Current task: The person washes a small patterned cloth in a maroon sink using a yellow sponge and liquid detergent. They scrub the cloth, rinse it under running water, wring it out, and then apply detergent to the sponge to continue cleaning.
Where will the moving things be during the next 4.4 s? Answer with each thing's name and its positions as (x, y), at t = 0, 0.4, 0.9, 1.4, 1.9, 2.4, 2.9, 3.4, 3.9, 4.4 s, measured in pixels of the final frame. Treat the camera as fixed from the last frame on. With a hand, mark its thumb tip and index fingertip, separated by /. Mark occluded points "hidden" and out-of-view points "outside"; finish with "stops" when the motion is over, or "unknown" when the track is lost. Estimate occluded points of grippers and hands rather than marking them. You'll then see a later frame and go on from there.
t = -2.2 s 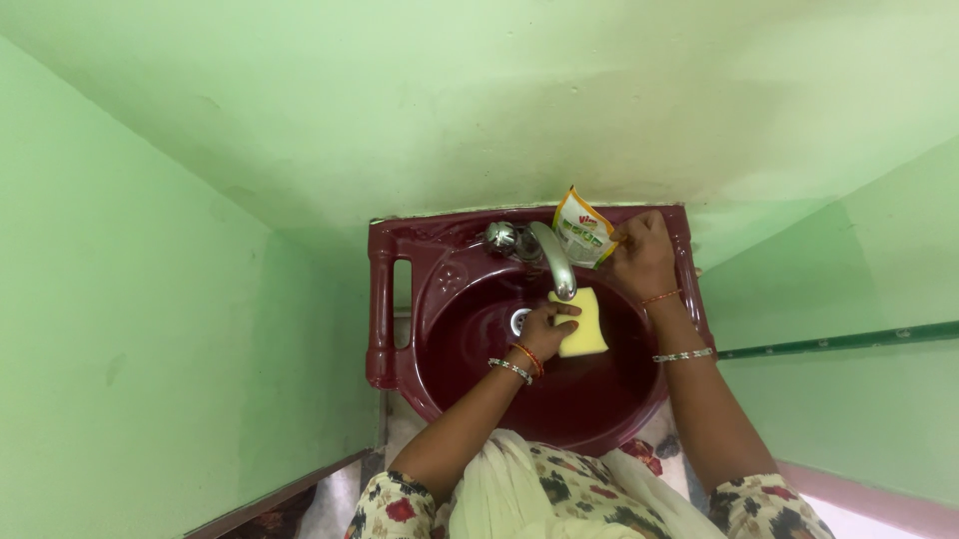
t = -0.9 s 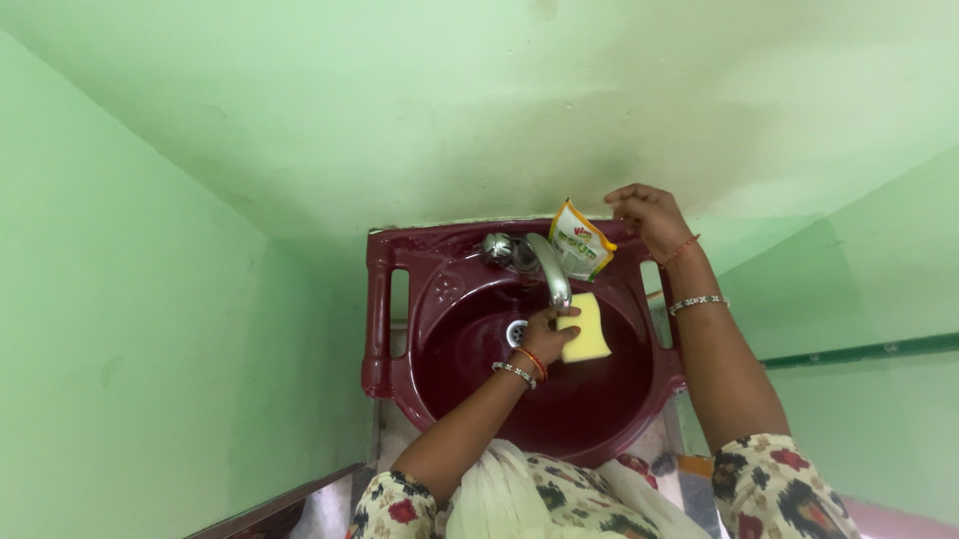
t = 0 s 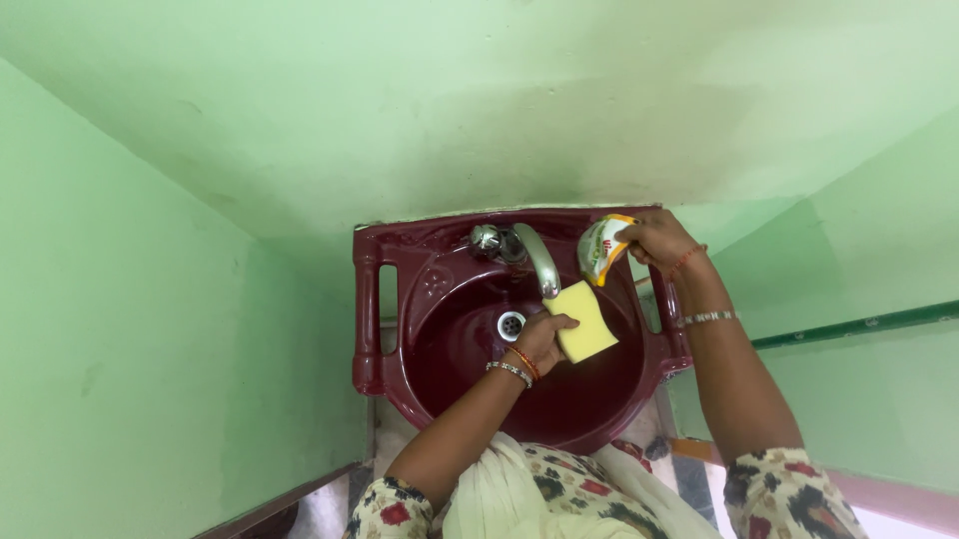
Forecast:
yellow sponge with green scouring side: (580, 322) (583, 324) (583, 328) (581, 328) (580, 327) (575, 330) (560, 336) (556, 337) (550, 339) (557, 347)
Vim liquid detergent pouch: (604, 247) (619, 264) (620, 291) (630, 296) (636, 316) (624, 324) (605, 329) (599, 341) (583, 352) (609, 333)
left hand: (575, 320)/(578, 310) (574, 314)/(579, 310) (570, 310)/(581, 313) (569, 313)/(579, 312) (570, 315)/(580, 314) (567, 303)/(579, 308) (567, 319)/(565, 318) (566, 331)/(559, 321) (563, 335)/(560, 319) (558, 327)/(564, 326)
right hand: (619, 235)/(618, 237) (626, 273)/(624, 269) (626, 305)/(626, 296) (626, 328)/(616, 310) (622, 347)/(614, 343) (614, 344)/(616, 334) (611, 348)/(615, 340) (647, 350)/(633, 356) (607, 343)/(579, 352) (629, 320)/(613, 322)

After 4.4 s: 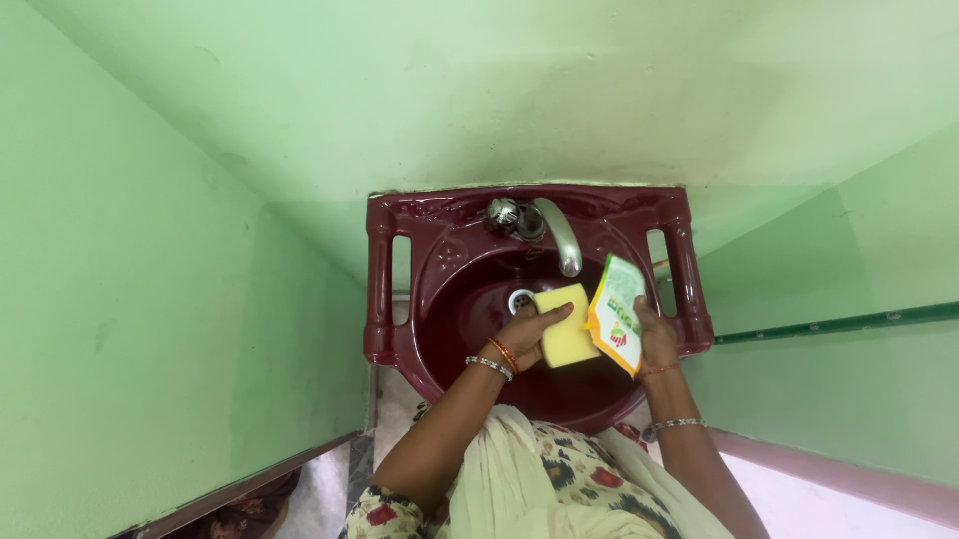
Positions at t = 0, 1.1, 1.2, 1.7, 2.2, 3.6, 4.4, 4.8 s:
yellow sponge with green scouring side: (565, 325) (563, 326) (563, 326) (565, 322) (558, 318) (599, 298) (617, 270) (617, 269)
Vim liquid detergent pouch: (617, 311) (627, 299) (629, 297) (623, 294) (598, 233) (594, 218) (573, 211) (575, 210)
left hand: (567, 305)/(573, 304) (561, 302)/(573, 307) (562, 302)/(573, 306) (562, 299)/(573, 303) (554, 295)/(563, 297) (601, 283)/(601, 278) (620, 254)/(609, 232) (620, 253)/(613, 232)
right hand: (639, 299)/(622, 300) (650, 280)/(656, 280) (649, 280)/(660, 271) (641, 281)/(626, 281) (616, 235)/(600, 236) (604, 184)/(605, 169) (565, 204)/(568, 162) (565, 195)/(585, 172)

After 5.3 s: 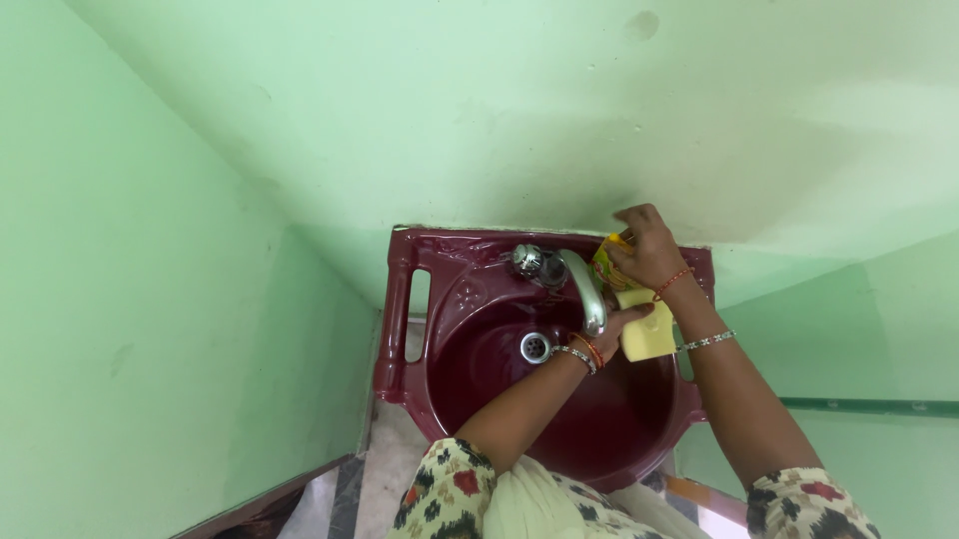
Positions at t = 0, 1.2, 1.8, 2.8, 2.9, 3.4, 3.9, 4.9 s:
yellow sponge with green scouring side: (646, 325) (605, 342) (536, 330) (498, 264) (491, 266) (492, 262) (499, 258) (492, 294)
Vim liquid detergent pouch: (614, 260) (626, 266) (636, 257) stops
left hand: (651, 309)/(640, 286) (605, 326)/(604, 319) (525, 311)/(518, 307) (484, 293)/(482, 264) (484, 304)/(482, 272) (484, 300)/(483, 267) (499, 302)/(495, 267) (488, 331)/(490, 295)
right hand: (611, 248)/(619, 221) (656, 258)/(663, 248) (550, 341)/(553, 321) (513, 299)/(492, 268) (514, 301)/(493, 276) (510, 306)/(491, 271) (516, 303)/(504, 268) (505, 330)/(495, 303)

